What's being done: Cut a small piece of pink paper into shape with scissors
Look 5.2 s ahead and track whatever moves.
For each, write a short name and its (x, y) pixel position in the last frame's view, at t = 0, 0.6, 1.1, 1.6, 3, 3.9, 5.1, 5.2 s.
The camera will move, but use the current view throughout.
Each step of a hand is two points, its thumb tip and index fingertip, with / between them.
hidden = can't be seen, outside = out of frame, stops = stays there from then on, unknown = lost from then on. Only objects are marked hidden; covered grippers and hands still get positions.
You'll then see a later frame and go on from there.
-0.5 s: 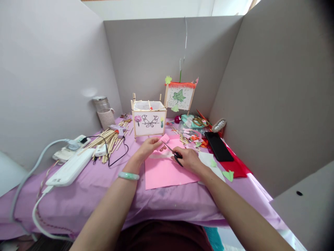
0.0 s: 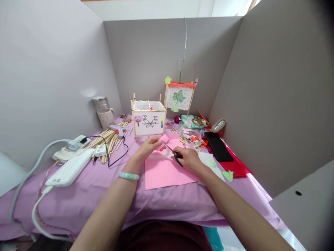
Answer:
black-handled scissors: (173, 152) (173, 152) (174, 152) (173, 153) (174, 153) (173, 160) stops
left hand: (165, 142)/(165, 147) (163, 140)/(164, 142) (164, 141)/(165, 144) (165, 142)/(165, 146) (165, 143)/(165, 147) (161, 140)/(160, 140) stops
right hand: (174, 157)/(173, 154) (174, 157)/(173, 154) (175, 156)/(173, 154) (174, 157)/(173, 154) (175, 157)/(174, 154) (179, 165)/(174, 160) (208, 145)/(220, 138) (208, 145)/(220, 138)

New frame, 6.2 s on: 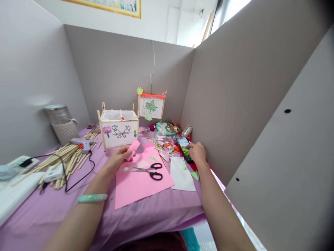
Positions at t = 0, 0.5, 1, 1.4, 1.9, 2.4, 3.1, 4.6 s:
black-handled scissors: (148, 170) (148, 170) (148, 170) (158, 153) (150, 169) (150, 169) (149, 169) (162, 148)
left hand: (135, 152)/(134, 152) (133, 149)/(132, 150) (132, 148)/(131, 150) (130, 146)/(129, 147) (130, 148)/(130, 149) (131, 148)/(130, 149) (133, 149)/(131, 151) (135, 150)/(134, 152)
right hand: (193, 147)/(188, 146) (158, 165)/(159, 162) (156, 175)/(153, 170) (160, 157)/(158, 152) (184, 147)/(178, 146) (192, 151)/(188, 149) (156, 172)/(154, 167) (163, 158)/(158, 146)

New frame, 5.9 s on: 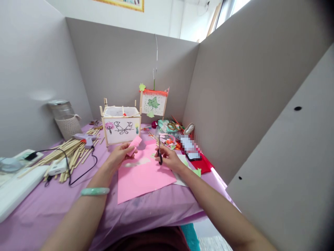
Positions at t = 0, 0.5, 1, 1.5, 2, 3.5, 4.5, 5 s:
black-handled scissors: (160, 151) (158, 150) (151, 158) (149, 160) stops
right hand: (155, 159)/(155, 150) (154, 157)/(153, 147) (148, 166)/(149, 157) (146, 169)/(148, 162) stops

